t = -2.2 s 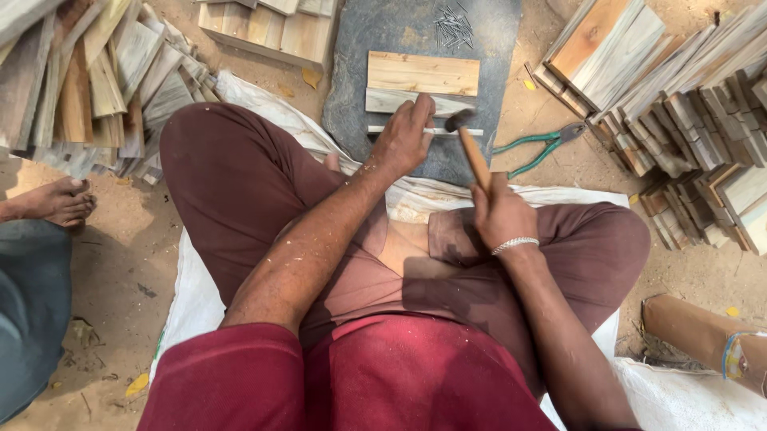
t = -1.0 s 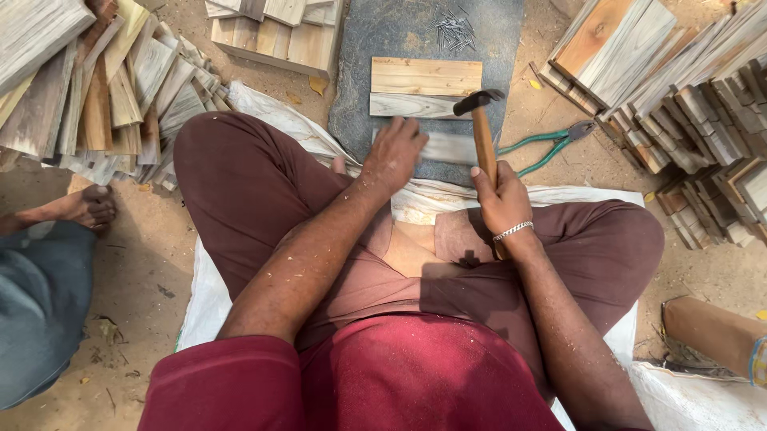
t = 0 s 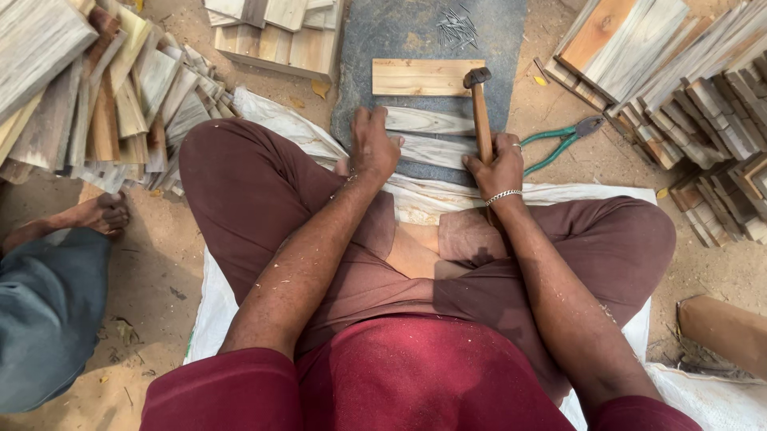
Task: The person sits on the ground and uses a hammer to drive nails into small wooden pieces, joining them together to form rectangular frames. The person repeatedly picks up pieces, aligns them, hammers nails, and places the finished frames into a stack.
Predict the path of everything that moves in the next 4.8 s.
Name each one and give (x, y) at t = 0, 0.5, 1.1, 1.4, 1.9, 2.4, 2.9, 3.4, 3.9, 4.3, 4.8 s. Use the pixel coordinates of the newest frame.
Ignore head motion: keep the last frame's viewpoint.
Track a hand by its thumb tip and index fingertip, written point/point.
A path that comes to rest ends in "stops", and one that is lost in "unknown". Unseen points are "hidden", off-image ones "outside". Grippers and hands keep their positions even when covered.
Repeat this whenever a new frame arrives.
claw hammer with wooden handle: (483, 132) (477, 127) (477, 126) (479, 127) (510, 96) (542, 47) (539, 146) (690, 255) (524, 139) (584, 156) (691, 215)
grey wooden slat: (425, 151) (424, 149) (426, 153) (426, 154) (434, 157) (433, 160) (443, 154) (446, 123) (446, 118) (459, 130) (441, 126)
grey wooden slat: (424, 121) (422, 120) (423, 122) (424, 124) (432, 127) (429, 130) (445, 137) (452, 113) (451, 107) (453, 106) (443, 117)
left hand: (399, 139)/(384, 109) (398, 139)/(384, 113) (398, 140)/(384, 117) (398, 141)/(383, 118) (419, 166)/(425, 135) (419, 157)/(421, 148) (409, 158)/(420, 130) (403, 112)/(415, 104) (406, 103)/(416, 102) (464, 115)/(455, 100) (390, 125)/(403, 112)
right hand: (463, 156)/(482, 137) (465, 155)/(482, 135) (463, 159)/(482, 142) (463, 159)/(483, 144) (498, 124)/(507, 125) (520, 87)/(531, 74) (514, 170)/(522, 159) (515, 180)/(530, 168) (509, 171)/(517, 175) (538, 189)/(540, 187) (580, 204)/(582, 194)

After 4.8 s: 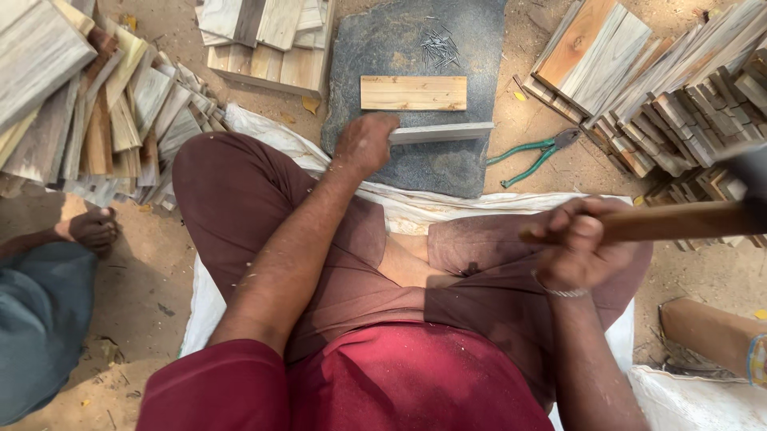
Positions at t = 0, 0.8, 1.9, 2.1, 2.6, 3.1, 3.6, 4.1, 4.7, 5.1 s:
claw hammer with wooden handle: (671, 221) (522, 161) (480, 167) (480, 161) (480, 159) (480, 159) (482, 153) (522, 160) (478, 161) (504, 136)
grey wooden slat: (434, 138) (441, 127) (440, 130) (440, 130) (446, 127) (446, 127) (444, 127) (448, 129) (437, 131) (439, 126)
left hand: (385, 137)/(397, 125) (404, 140)/(404, 128) (405, 47)/(406, 38) (422, 88)/(426, 87) (439, 119)/(436, 120) (438, 120)/(436, 121) (440, 123)/(438, 120) (437, 123)/(437, 122) (434, 132)/(434, 105) (432, 128)/(430, 106)
right hand: (567, 211)/(569, 202) (500, 186)/(509, 187) (475, 194)/(494, 197) (474, 191)/(492, 194) (473, 189)/(492, 194) (473, 188)/(490, 195) (488, 185)/(503, 188) (498, 183)/(505, 178) (487, 186)/(499, 186) (498, 172)/(510, 183)

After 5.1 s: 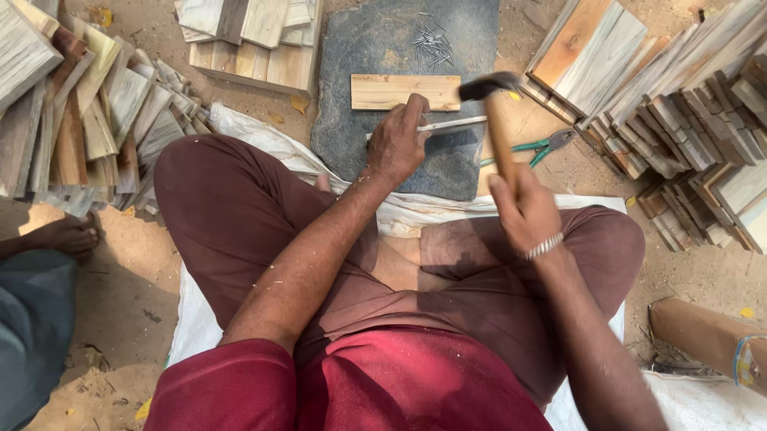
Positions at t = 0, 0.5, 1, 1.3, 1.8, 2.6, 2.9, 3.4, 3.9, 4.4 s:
claw hammer with wooden handle: (501, 141) (495, 148) (466, 102) (472, 111) (510, 97) (501, 130) (536, 133) (548, 169) (561, 208) (661, 199)
grey wooden slat: (434, 129) (425, 153) (413, 146) (413, 162) (423, 168) (429, 169) (436, 147) (438, 149) (472, 145) (523, 143)
grey wooden slat: (434, 125) (424, 129) (413, 122) (415, 137) (425, 144) (435, 145) (439, 139) (443, 142) (481, 135) (534, 133)
yellow-tan wooden slat: (405, 91) (405, 91) (407, 85) (416, 103) (421, 109) (441, 115) (446, 127) (457, 130) (493, 122) (549, 107)
left hand: (426, 130)/(425, 108) (414, 158)/(420, 123) (385, 122)/(369, 87) (384, 134)/(374, 107) (404, 161)/(400, 107) (422, 124)/(389, 69) (384, 134)/(394, 120) (385, 142)/(403, 125) (452, 124)/(457, 113) (536, 128)/(536, 113)
right hand: (495, 178)/(507, 189) (483, 174)/(493, 190) (447, 133)/(461, 125) (457, 147)/(475, 133) (491, 126)/(495, 122) (483, 131)/(487, 124) (504, 141)/(513, 133) (584, 217)/(597, 211) (541, 221)/(537, 221) (633, 225)/(625, 219)

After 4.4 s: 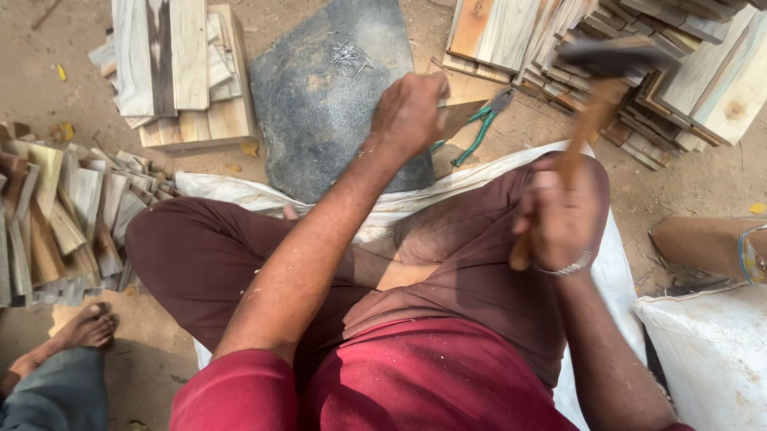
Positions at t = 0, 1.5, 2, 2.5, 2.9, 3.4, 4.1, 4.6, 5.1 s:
claw hammer with wooden handle: (578, 144) (511, 198) (446, 220) (441, 226) (437, 231) stops
grey wooden slat: (448, 129) (537, 30) stops
grey wooden slat: (455, 117) (513, 23) stops
yellow-tan wooden slat: (465, 90) (486, 17) stops
white grained wooden slat: (133, 55) (133, 55) (133, 55) (152, 63) (141, 66) (129, 68) (358, 115) (333, 110) (336, 109)
dark brown narrow wooden slat: (161, 55) (161, 55) (161, 55) (177, 57) (162, 57) (150, 58) (366, 137) (345, 130) (346, 129)
cream wooden slat: (189, 53) (189, 53) (189, 53) (192, 52) (173, 52) (159, 51) (370, 158) (350, 154) (350, 153)
left hand: (446, 114)/(441, 100) (467, 65)/(442, 48) (233, 93)/(197, 77) (191, 93)/(144, 94) (189, 101)/(140, 104) (180, 97)/(135, 100) (338, 157)/(326, 116) (366, 180)/(344, 122) (354, 172)/(331, 123)
right hand: (544, 177)/(540, 173) (494, 209)/(493, 210) (426, 228)/(432, 189) (233, 105)/(245, 79) (234, 98)/(242, 69) (214, 98)/(230, 74) (356, 194)/(375, 181) (380, 195)/(387, 170) (406, 185)/(416, 158)

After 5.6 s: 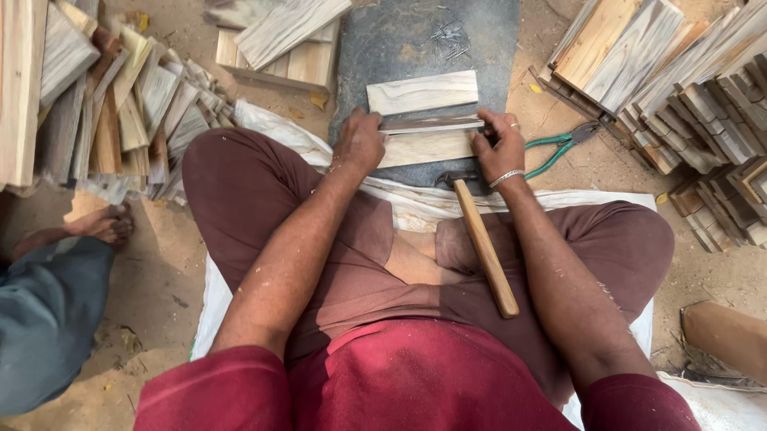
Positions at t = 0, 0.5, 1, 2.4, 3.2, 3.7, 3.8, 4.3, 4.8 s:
claw hammer with wooden handle: (482, 239) (482, 239) (481, 256) (525, 177) (498, 171) (495, 171) (494, 171) (471, 165) (500, 173)
dark brown narrow wooden slat: (430, 123) (436, 128) (443, 133) (443, 133) (438, 130) (438, 129) (438, 129) (433, 127) (434, 123)
left hand: (385, 137)/(380, 125) (403, 104)/(392, 94) (442, 69)/(439, 59) (425, 115)/(427, 111) (429, 124)/(431, 124) stops
right hand: (473, 137)/(480, 112) (473, 137)/(484, 110) (464, 225)/(478, 190) (515, 185)/(513, 177) (491, 182)/(495, 171) (488, 183)/(494, 170) (488, 183)/(494, 171) (467, 184)/(484, 187) (476, 180)/(489, 178)

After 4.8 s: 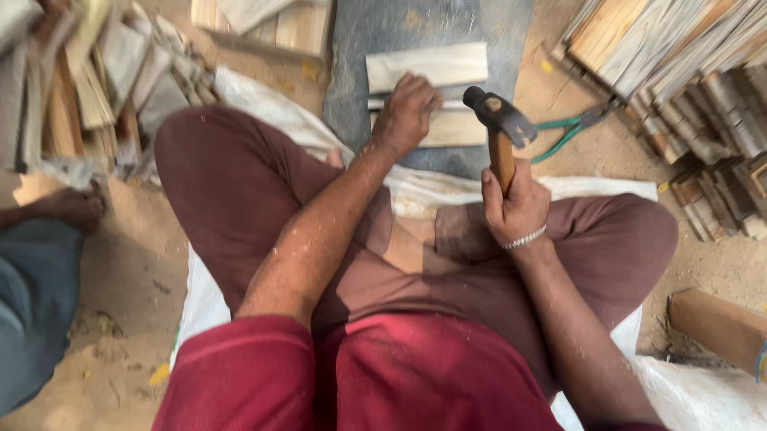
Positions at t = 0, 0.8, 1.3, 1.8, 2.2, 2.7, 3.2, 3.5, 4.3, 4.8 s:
claw hammer with wooden handle: (503, 162) (477, 153) (496, 138) (471, 138) (473, 137) (502, 135) (486, 116) (491, 115) (497, 122) (487, 128)
cream wooden slat: (439, 129) (439, 129) (439, 129) (439, 129) (439, 129) (439, 129) (429, 138) (429, 140) (434, 140) (429, 145)
left hand: (431, 106)/(433, 107) (431, 105)/(433, 102) (425, 111)/(427, 91) (426, 110)/(427, 91) (425, 114)/(421, 103) (417, 110)/(427, 97) (397, 128)/(384, 99) (407, 119)/(419, 110) (401, 142)/(392, 110) (399, 131)/(387, 102)
right hand: (479, 170)/(493, 168) (474, 170)/(492, 174) (475, 161)/(488, 161) (468, 161)/(487, 164) (467, 158)/(488, 164) (484, 148)/(497, 163) (469, 140)/(485, 125) (476, 145)/(492, 126) (473, 146)/(493, 126) (468, 147)/(491, 128)

